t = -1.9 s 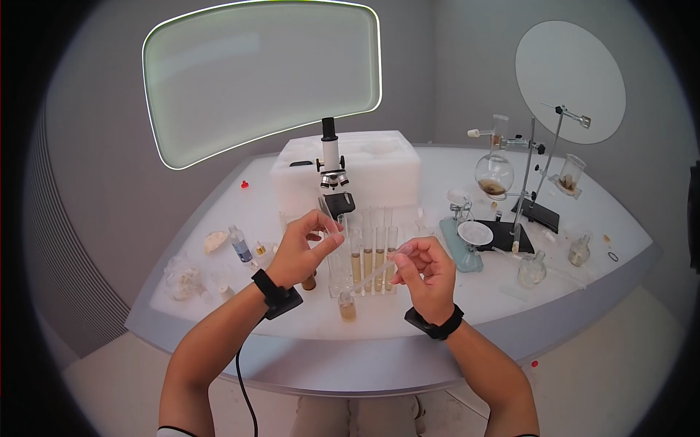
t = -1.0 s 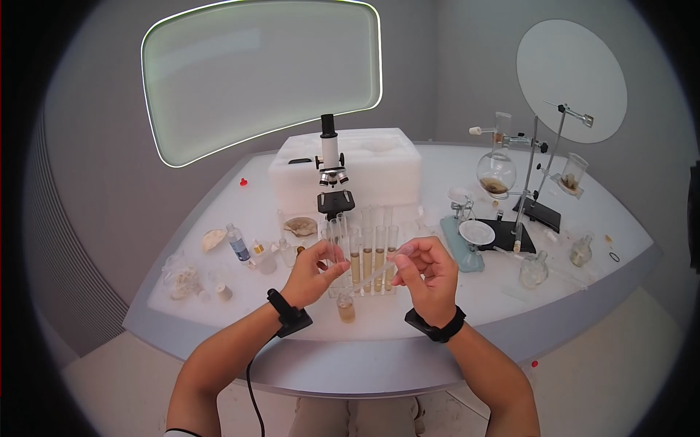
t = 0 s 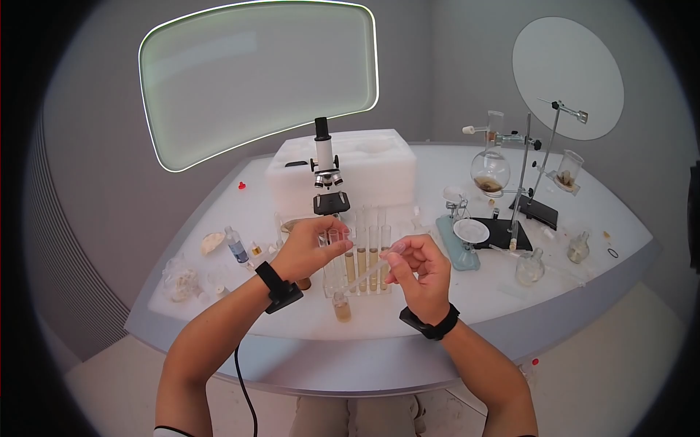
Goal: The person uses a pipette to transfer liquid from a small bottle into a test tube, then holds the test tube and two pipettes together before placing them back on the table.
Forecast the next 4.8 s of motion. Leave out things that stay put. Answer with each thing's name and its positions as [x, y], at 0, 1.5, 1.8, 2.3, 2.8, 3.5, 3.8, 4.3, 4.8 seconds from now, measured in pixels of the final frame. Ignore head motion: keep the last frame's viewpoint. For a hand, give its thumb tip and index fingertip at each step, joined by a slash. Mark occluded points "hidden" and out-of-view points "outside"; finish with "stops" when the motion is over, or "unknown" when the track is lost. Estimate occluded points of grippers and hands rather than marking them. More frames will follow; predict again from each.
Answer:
clear plastic pipette: [375, 269] [377, 264] [379, 261] [374, 265] [373, 265] [376, 261] [367, 267] [348, 284] [345, 290]
test tube with yellowish liquid: [349, 259] [271, 277] [279, 286] [285, 286] [273, 280] [292, 300] [296, 298] [294, 304] [297, 306]
left hand: [349, 245]/[344, 236] [266, 262]/[268, 257] [279, 272]/[279, 268] [287, 280]/[289, 276] [276, 268]/[288, 277] [292, 293]/[304, 311] [299, 296]/[307, 304] [296, 295]/[305, 314] [299, 300]/[306, 316]
right hand: [390, 257]/[395, 251] [396, 254]/[401, 247] [399, 252]/[404, 245] [394, 254]/[399, 248] [402, 248]/[405, 244] [407, 245]/[409, 239] [396, 252]/[399, 245] [374, 273]/[378, 267] [367, 281]/[370, 277]

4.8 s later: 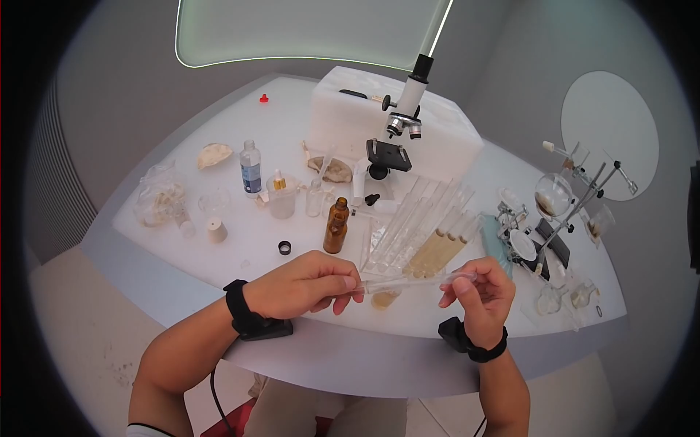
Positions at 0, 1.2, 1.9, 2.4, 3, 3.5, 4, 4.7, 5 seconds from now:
clear plastic pipette: [421, 283] [461, 253] [462, 263] [462, 264] [464, 264] [471, 248] [467, 254] [420, 286] [417, 287]
test tube with yellowish liquid: [347, 288] [343, 275] [340, 266] [337, 263] [336, 265] [337, 268] [343, 274] [349, 290] [349, 291]
left hand: [355, 282]/[355, 304] [353, 268]/[346, 292] [351, 269]/[348, 288] [338, 291]/[340, 292] [348, 293]/[325, 290] [353, 275]/[338, 294] [347, 267]/[340, 297] [354, 273]/[350, 308] [353, 275]/[349, 309]
right hand: [458, 282]/[459, 276] [518, 245]/[507, 241] [511, 247]/[502, 245] [500, 251]/[495, 251] [505, 253]/[501, 253] [523, 248]/[512, 243] [511, 251]/[501, 246] [460, 280]/[460, 291] [452, 283]/[455, 300]

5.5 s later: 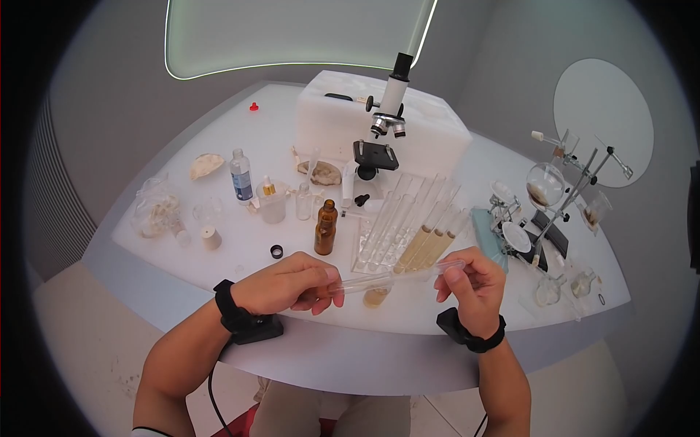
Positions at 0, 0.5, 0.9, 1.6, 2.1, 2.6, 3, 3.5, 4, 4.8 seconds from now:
clear plastic pipette: [408, 276] [460, 248] [449, 257] [446, 259] [446, 259] [452, 255] [451, 250] [403, 274] [407, 277] [453, 254]
test tube with yellowish liquid: [336, 287] [330, 270] [328, 266] [329, 266] [330, 267] [332, 268] [334, 276] [336, 282] [337, 285] [334, 277]
left hand: [337, 274]/[336, 308] [332, 258]/[329, 293] [330, 250]/[330, 286] [331, 252]/[331, 287] unknown
right hand: [448, 269]/[444, 273] [524, 231]/[503, 231] [500, 236]/[482, 237] [486, 239]/[478, 245] [487, 241]/[477, 246] [502, 238]/[491, 240] [508, 236]/[492, 234] [445, 268]/[440, 263] [446, 270]/[441, 269] [507, 235]/[491, 236]

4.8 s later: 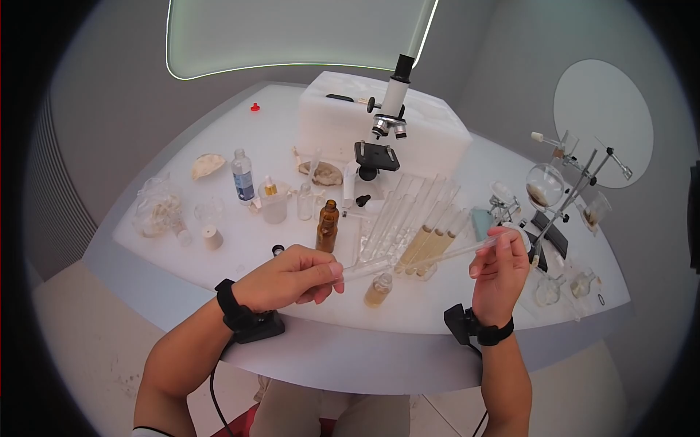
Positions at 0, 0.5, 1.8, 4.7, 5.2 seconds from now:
clear plastic pipette: [454, 253] [447, 258] [419, 265] [402, 287] [406, 285]
test tube with yellowish liquid: [336, 276] [336, 276] [337, 280] [339, 291] [339, 291]
left hand: [341, 268]/[339, 295] [342, 267]/[339, 295] [342, 271]/[339, 298] [348, 285]/[341, 310] unknown
right hand: [507, 234]/[492, 236] [487, 241]/[478, 245] [473, 265]/[449, 247] [454, 283]/[438, 285] [459, 276]/[446, 285]

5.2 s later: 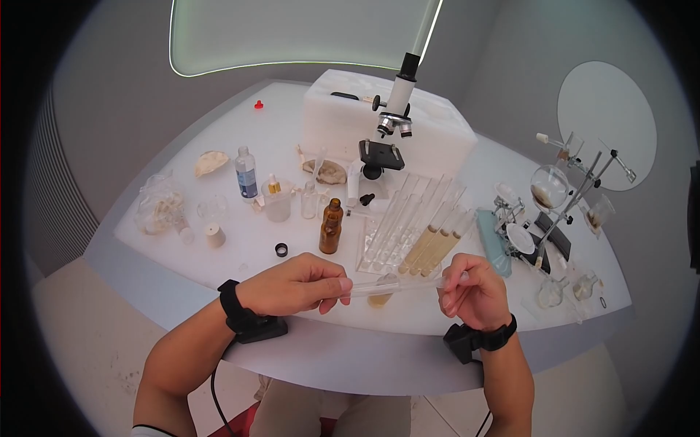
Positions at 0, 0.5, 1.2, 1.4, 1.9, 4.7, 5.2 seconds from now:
clear plastic pipette: [411, 285] [414, 283] [400, 289] [402, 287] [425, 275] [448, 264] [451, 264]
test tube with yellowish liquid: [344, 290] [344, 291] [344, 292] [344, 292] [344, 292] hidden [340, 270]
right hand: [464, 277]/[451, 286] [464, 274]/[455, 285] [450, 285]/[430, 285] [455, 288]/[433, 281] [476, 263]/[461, 255] [481, 260]/[463, 247] [514, 246]/[461, 247]

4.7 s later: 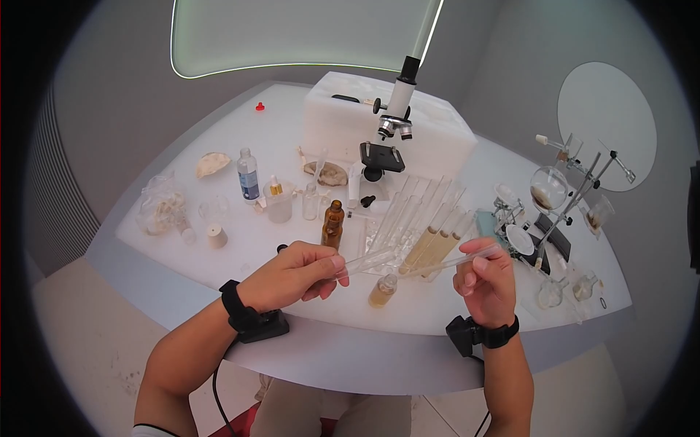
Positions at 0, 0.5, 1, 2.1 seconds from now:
right hand: [480, 260]/[463, 248] [512, 247]/[460, 248] [514, 251]/[463, 260] [522, 246]/[477, 255]

